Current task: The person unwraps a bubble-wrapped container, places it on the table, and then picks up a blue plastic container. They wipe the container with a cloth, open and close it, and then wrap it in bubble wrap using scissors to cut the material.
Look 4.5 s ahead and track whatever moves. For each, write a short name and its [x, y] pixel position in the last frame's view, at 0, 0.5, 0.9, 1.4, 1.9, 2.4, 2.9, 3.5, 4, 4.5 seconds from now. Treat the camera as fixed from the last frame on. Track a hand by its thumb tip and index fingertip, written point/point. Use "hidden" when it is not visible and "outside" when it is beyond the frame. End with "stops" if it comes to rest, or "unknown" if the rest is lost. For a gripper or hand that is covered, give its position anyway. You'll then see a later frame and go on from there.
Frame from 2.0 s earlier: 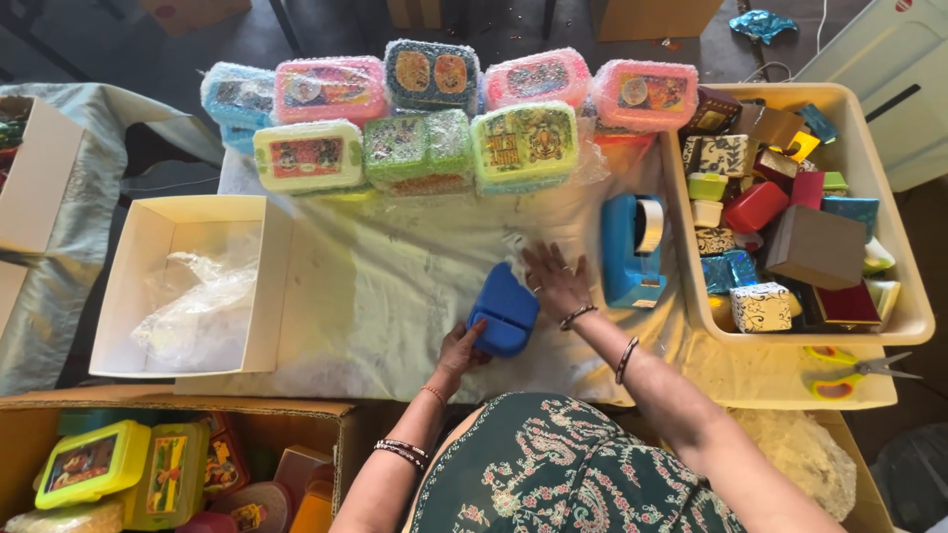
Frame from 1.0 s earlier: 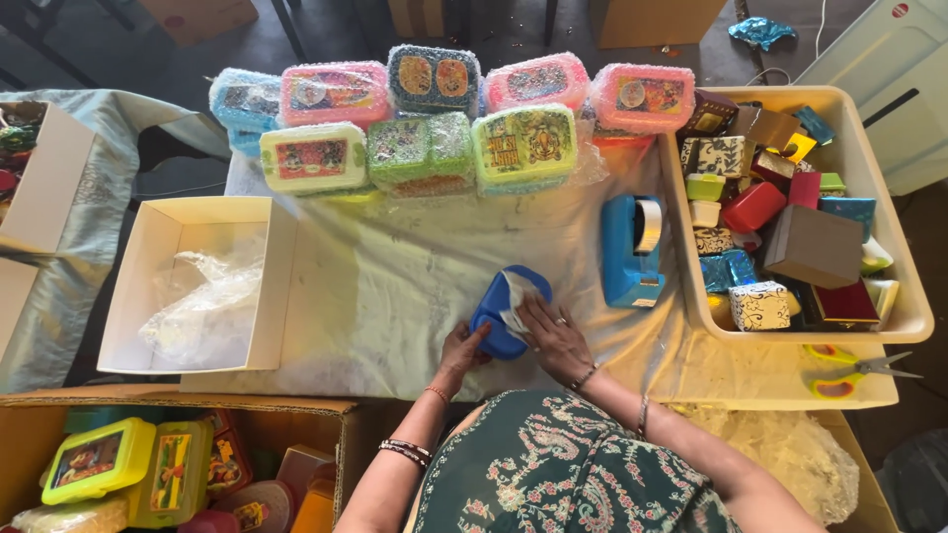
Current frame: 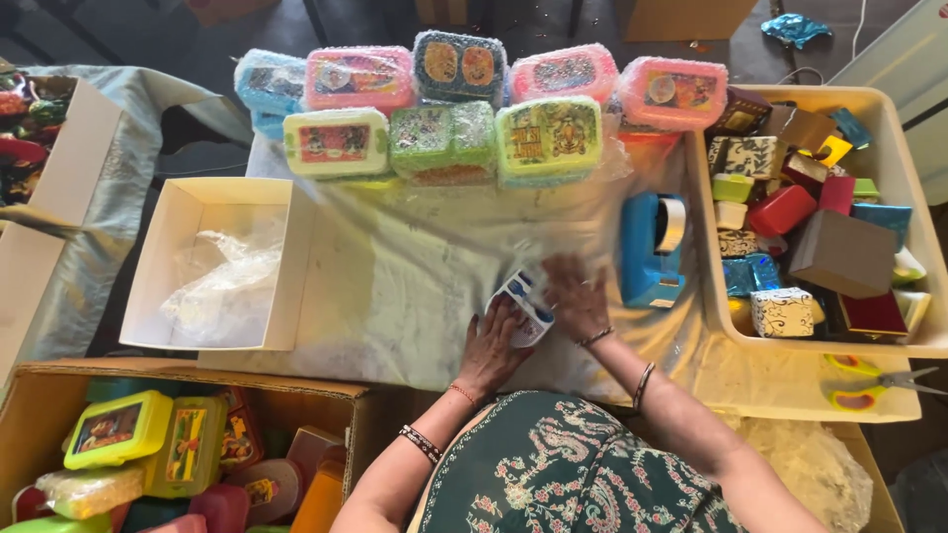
blue lunch box with white cartoon lid: [523, 308] [525, 302] [526, 305] [540, 303] [527, 317] [535, 309] [530, 300] [549, 310] [551, 300] [540, 313]
small white cloth: [548, 266] [514, 277] [556, 257] [505, 294] [538, 268] [551, 261] [532, 273] [576, 281] [494, 305] [560, 281]
left hand: [530, 352]/[517, 313] [531, 349]/[515, 317] [520, 327]/[481, 294] [513, 328]/[509, 318] [521, 325]/[515, 295] [520, 323]/[513, 295] [538, 326]/[508, 267] [534, 344]/[518, 289] [526, 339]/[517, 309] [541, 340]/[527, 306]
right hand: [549, 297]/[544, 263] [533, 298]/[522, 269] [562, 281]/[566, 260] [503, 322]/[501, 296] [545, 288]/[536, 263] [565, 277]/[563, 255] [553, 285]/[552, 278] [596, 279]/[589, 282] [513, 323]/[505, 306] [572, 272]/[570, 265]

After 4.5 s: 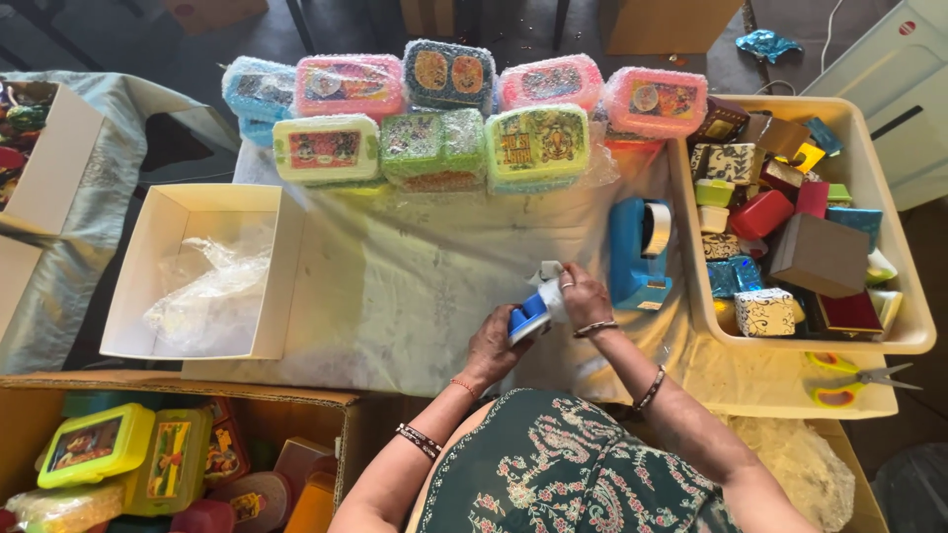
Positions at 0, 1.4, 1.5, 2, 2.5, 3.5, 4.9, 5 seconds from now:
blue lunch box with white cartoon lid: [530, 314] [523, 311] [526, 311] [519, 314] [506, 322] [512, 308] [505, 304] [509, 301]
small white cloth: [550, 283] [514, 287] [520, 285] [513, 284] [507, 290] [500, 293] [506, 277] [517, 269]
left hand: [532, 341]/[517, 308] [538, 335]/[522, 300] [547, 327]/[525, 294] [539, 325]/[518, 296] [511, 349]/[489, 317] [513, 327]/[497, 294] [520, 323]/[489, 299] [518, 320]/[490, 297]
right hand: [561, 273]/[559, 267] [520, 300]/[521, 289] [529, 284]/[533, 284] [519, 292]/[522, 281] [528, 282]/[519, 290] [508, 308]/[503, 289] [516, 284]/[514, 272] [530, 267]/[529, 259]

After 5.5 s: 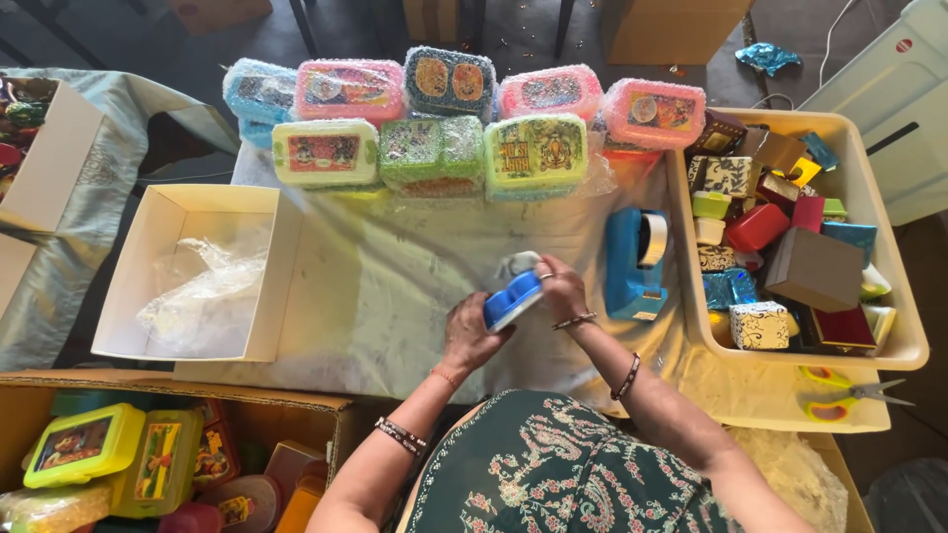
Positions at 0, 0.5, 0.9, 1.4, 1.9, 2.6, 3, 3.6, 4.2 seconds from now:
blue lunch box with white cartoon lid: [512, 299] [502, 306] [489, 316] [494, 316] [524, 314] [516, 324] [518, 326] [524, 323] [529, 315]
small white cloth: [518, 266] [492, 275] [475, 284] [483, 282] [560, 244] [519, 282] [522, 278] [516, 297] [513, 313]
left hand: [513, 328]/[492, 298] [522, 319]/[497, 288] [507, 328]/[481, 294] [503, 334]/[479, 308] [518, 332]/[465, 309] [528, 364]/[486, 294] stops
right hand: [540, 261]/[537, 258] [505, 270]/[503, 268] [490, 294]/[485, 281] [509, 275]/[499, 273] [572, 244]/[570, 245] [529, 300]/[527, 285] [527, 306]/[527, 274] [525, 331]/[518, 295] [534, 347]/[521, 311]

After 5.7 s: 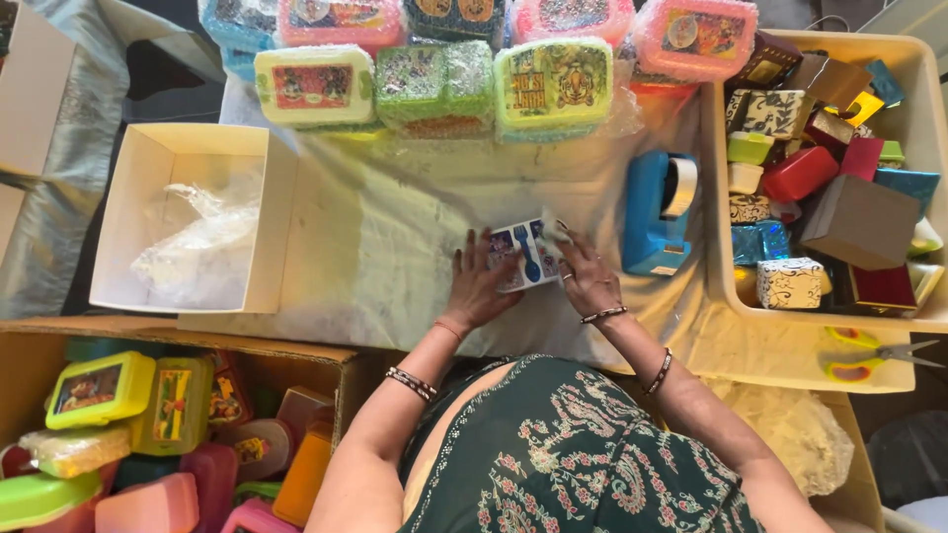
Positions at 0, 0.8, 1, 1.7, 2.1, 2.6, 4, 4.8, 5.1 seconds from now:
small white cloth: [554, 231] [553, 236] [554, 237] [549, 237] [553, 236] [550, 233] [537, 206] [553, 224] [554, 235]
left hand: [520, 296]/[520, 250] [516, 302]/[531, 249] [514, 302]/[529, 248] [520, 298]/[504, 234] [520, 297]/[505, 235] [521, 295]/[499, 236] [516, 289]/[490, 228] [511, 270]/[486, 230] [533, 274]/[504, 236]
right hand: [563, 266]/[558, 242] [558, 271]/[556, 246] [557, 271]/[555, 246] [534, 272]/[558, 245] [537, 267]/[558, 245] [526, 256]/[562, 236] [538, 233]/[543, 197] [552, 252]/[564, 222] [564, 259]/[564, 228]

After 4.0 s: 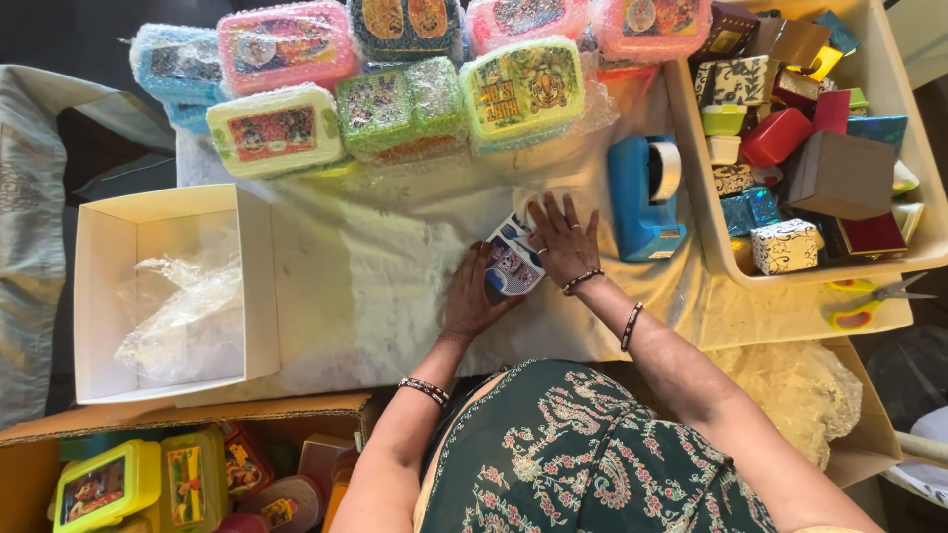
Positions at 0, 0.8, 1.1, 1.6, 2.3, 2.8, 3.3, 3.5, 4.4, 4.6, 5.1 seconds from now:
blue lunch box with white cartoon lid: [518, 255] [530, 245] [534, 252] [541, 249] [537, 263] [547, 259] [529, 281] [522, 285] [516, 289] [527, 284] [543, 271]
small white cloth: [527, 212] [546, 227] [550, 238] [487, 258] [552, 224] [513, 245] [528, 250] [531, 249] [512, 271] [538, 253] [563, 226]
left hand: [521, 299]/[484, 242] [512, 280]/[480, 244] [537, 282]/[500, 247] [519, 295]/[512, 270] [528, 295]/[513, 259] [546, 295]/[533, 273] [542, 309]/[519, 269] [528, 315]/[501, 274] [528, 313]/[510, 277] [531, 308]/[512, 276] [542, 306]/[519, 267]
right hand: [533, 238]/[532, 202] [550, 255]/[557, 223] [564, 260]/[559, 230] [503, 282]/[497, 258] [576, 217]/[560, 221] [517, 261]/[522, 253] [543, 237]/[538, 243] [542, 244]/[535, 250] [523, 279]/[516, 264] [551, 246]/[543, 245] [586, 223]/[574, 220]

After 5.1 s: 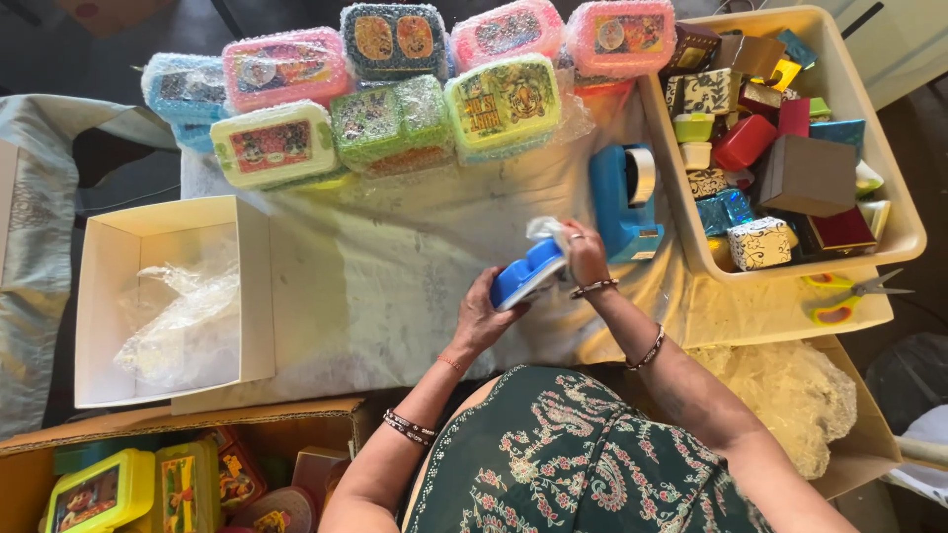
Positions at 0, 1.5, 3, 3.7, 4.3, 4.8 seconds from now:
blue lunch box with white cartoon lid: [529, 272] [521, 288] [509, 283] [506, 282] [503, 263] [511, 240]
small white cloth: [548, 231] [556, 216] [497, 265] [521, 268] [577, 266] [585, 271]
left hand: [528, 305]/[506, 269] [492, 280]/[483, 267] [477, 280]/[478, 273] [481, 277]/[481, 273] [474, 253]/[469, 247] [495, 258]/[463, 229]
right hand: [570, 227]/[559, 225] [571, 219]/[571, 217] [497, 299]/[484, 264] [514, 305]/[512, 269] [574, 298]/[575, 269] [587, 302]/[599, 272]

